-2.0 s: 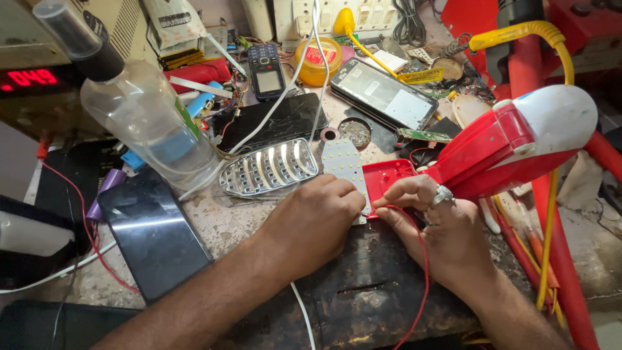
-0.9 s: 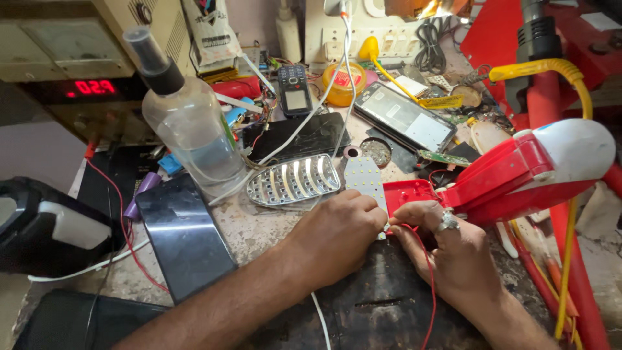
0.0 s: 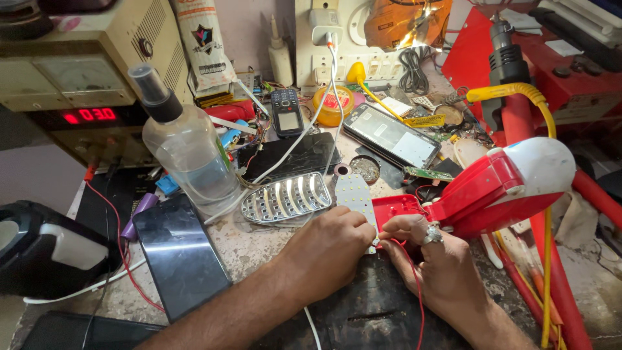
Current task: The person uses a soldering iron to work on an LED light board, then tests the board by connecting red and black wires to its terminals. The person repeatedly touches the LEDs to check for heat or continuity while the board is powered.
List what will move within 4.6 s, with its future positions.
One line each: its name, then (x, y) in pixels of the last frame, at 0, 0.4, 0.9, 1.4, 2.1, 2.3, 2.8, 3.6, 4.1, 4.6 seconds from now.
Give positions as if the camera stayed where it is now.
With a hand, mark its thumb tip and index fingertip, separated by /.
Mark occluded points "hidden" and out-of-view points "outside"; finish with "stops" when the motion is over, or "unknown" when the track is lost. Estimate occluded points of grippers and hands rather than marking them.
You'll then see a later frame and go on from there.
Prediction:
red test wire: (420, 292) (420, 293) (421, 292) (421, 293) (423, 296) (424, 297) (422, 298) (422, 288) (425, 287) (481, 277)
thin black test wire: hidden hidden hidden hidden hidden hidden hidden (321, 204) (320, 210) (301, 282)
left hand: (350, 254)/(361, 243) (351, 252)/(361, 243) (351, 252)/(361, 243) (350, 251)/(362, 243) (351, 251)/(361, 243) (351, 251)/(361, 243) (351, 252)/(361, 243) (325, 207)/(326, 200) (339, 219)/(317, 173) (328, 194)/(325, 154)
right hand: (385, 245)/(393, 226) (385, 245)/(393, 226) (385, 244)/(394, 226) (386, 245)/(394, 226) (385, 244)/(395, 226) (385, 244)/(395, 226) (385, 245)/(392, 230) (392, 234)/(393, 220) (379, 241)/(394, 242) (415, 233)/(425, 227)

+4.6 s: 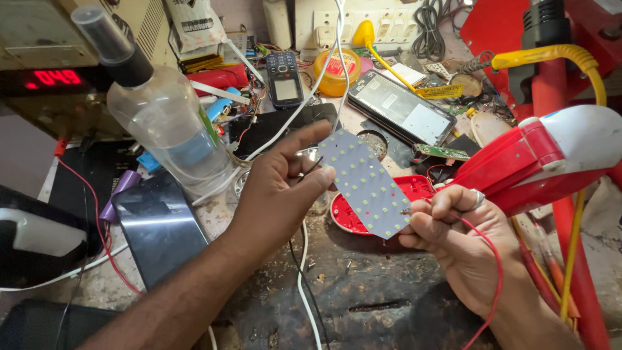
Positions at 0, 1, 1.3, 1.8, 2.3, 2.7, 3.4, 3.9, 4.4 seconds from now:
white LED circuit board: (366, 184) (374, 188) (374, 193) (376, 191) (378, 192) (364, 207) (359, 221) (350, 241) (354, 244)
red test wire: (501, 270) (462, 258) (457, 253) (460, 245) (473, 247) (453, 255) (448, 262) stops
thin black test wire: (299, 272) (323, 187) (301, 266) (301, 254) (302, 255) (297, 264) (301, 275) hidden hidden
left hand: (331, 175)/(328, 129) (355, 215)/(351, 142) (351, 223)/(345, 162) (359, 220)/(347, 165) (359, 225)/(345, 175) (352, 194)/(348, 196) (369, 219)/(352, 202) (357, 192)/(348, 217) (364, 219)/(363, 222)
right hand: (427, 220)/(439, 213) (409, 228)/(432, 223) (412, 227)/(429, 218) (414, 217)/(432, 216) (421, 222)/(439, 215) (405, 226)/(423, 227) (396, 245)/(420, 243) (394, 257)/(420, 248) (395, 250)/(418, 244)

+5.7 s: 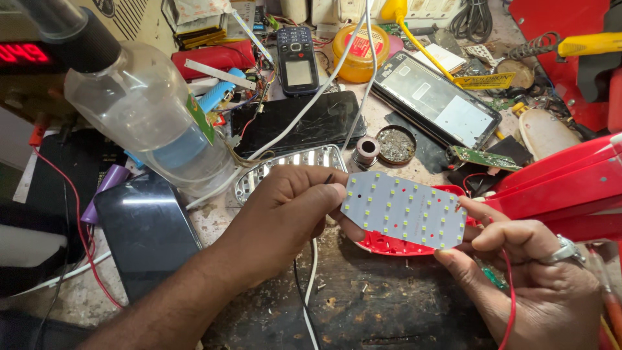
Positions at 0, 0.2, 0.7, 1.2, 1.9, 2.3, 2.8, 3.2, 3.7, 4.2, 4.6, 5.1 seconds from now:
white LED circuit board: (402, 210) (402, 210) (399, 215) (405, 216) (391, 214) (394, 213) (381, 218) (381, 217) (383, 219) (379, 214) stops
red test wire: (513, 297) (512, 296) (509, 302) (549, 312) (488, 346) (502, 337) (495, 324) (487, 325) (527, 309) (476, 332) (505, 326) (538, 340)
thin black test wire: (299, 287) (299, 286) (301, 293) (302, 295) (305, 287) (305, 292) (299, 305) (301, 306) (311, 322) hidden hidden hidden
left hand: (339, 192)/(362, 198) (341, 191)/(364, 201) (351, 188)/(346, 218) (354, 189)/(353, 201) (347, 178)/(372, 147) (358, 186)/(374, 151) (347, 192)/(340, 173) (347, 195)/(342, 162) (358, 194)/(365, 185) (408, 296)/(402, 273) (395, 275)/(390, 261) (387, 275)/(385, 265)
right hand: (448, 251)/(474, 247) (448, 252)/(474, 246) (448, 258)/(471, 251) (472, 260)/(504, 261) (430, 278)/(464, 310) (432, 267)/(471, 304) (431, 274)/(459, 285) (425, 277)/(461, 290) (495, 237)/(483, 212) (431, 280)/(436, 264) (468, 255)/(471, 235) (478, 254)/(476, 229)

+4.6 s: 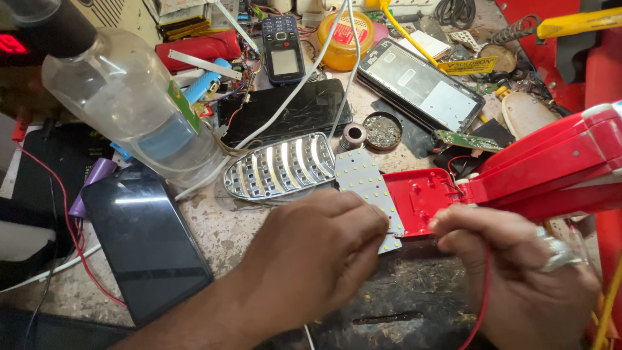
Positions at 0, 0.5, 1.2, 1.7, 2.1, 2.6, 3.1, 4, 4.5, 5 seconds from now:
red test wire: (485, 294) (515, 305) (461, 307) (452, 308) (449, 303) (441, 295) (441, 301) (443, 312) stops
left hand: (380, 250)/(375, 237) (373, 250)/(371, 241) (381, 248)/(368, 249) (374, 255)/(367, 253) (375, 253)/(369, 252) (372, 254)/(367, 251) (373, 257)/(368, 256) stops
right hand: (451, 230)/(453, 210) (460, 228)/(458, 205) (424, 255)/(433, 242) (415, 251)/(428, 230) (415, 252)/(429, 232) (412, 252)/(423, 236) (411, 253)/(423, 238) (411, 256)/(420, 239) (408, 255)/(425, 239) (412, 254)/(412, 242)

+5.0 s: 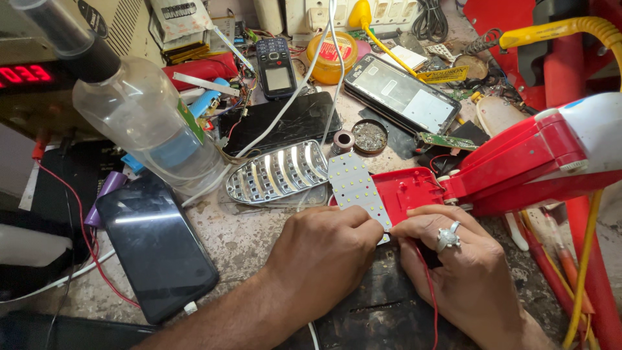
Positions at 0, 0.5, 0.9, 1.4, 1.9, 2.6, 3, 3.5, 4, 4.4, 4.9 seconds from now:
red test wire: (432, 292) (440, 297) (439, 294) (418, 317) (439, 319) (455, 300) (469, 317) (470, 308) (456, 319) (451, 326) (451, 326)
right hand: (402, 240)/(400, 227) (403, 241)/(405, 232) (398, 237)/(404, 220) (394, 248)/(388, 234) (409, 256)/(392, 238) (409, 242)/(409, 230) (446, 272)/(428, 260) (462, 273)/(429, 235) (426, 240)/(417, 221) (410, 242)/(398, 228) (408, 246)/(391, 231)

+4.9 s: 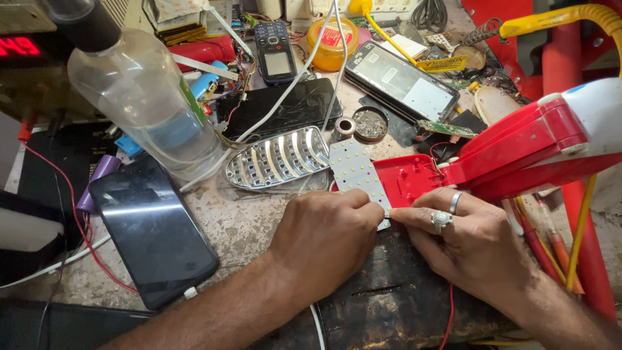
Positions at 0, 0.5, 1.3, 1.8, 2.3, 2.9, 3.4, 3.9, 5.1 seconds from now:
thin black test wire: hidden hidden hidden (373, 223) (367, 223) (363, 227) (319, 250) stops
left hand: (370, 227)/(361, 228) (371, 228)/(362, 229) (370, 229)/(363, 229) (381, 236)/(375, 205) (344, 196)/(364, 175) (340, 191)/(364, 165) (339, 180)/(358, 147) (348, 189)/(363, 153) (348, 192)/(334, 145)
right hand: (410, 229)/(394, 214) (414, 236)/(393, 214) (420, 237)/(392, 215) (402, 240)/(392, 218) (401, 236)/(392, 219) (409, 237)/(391, 216) stops

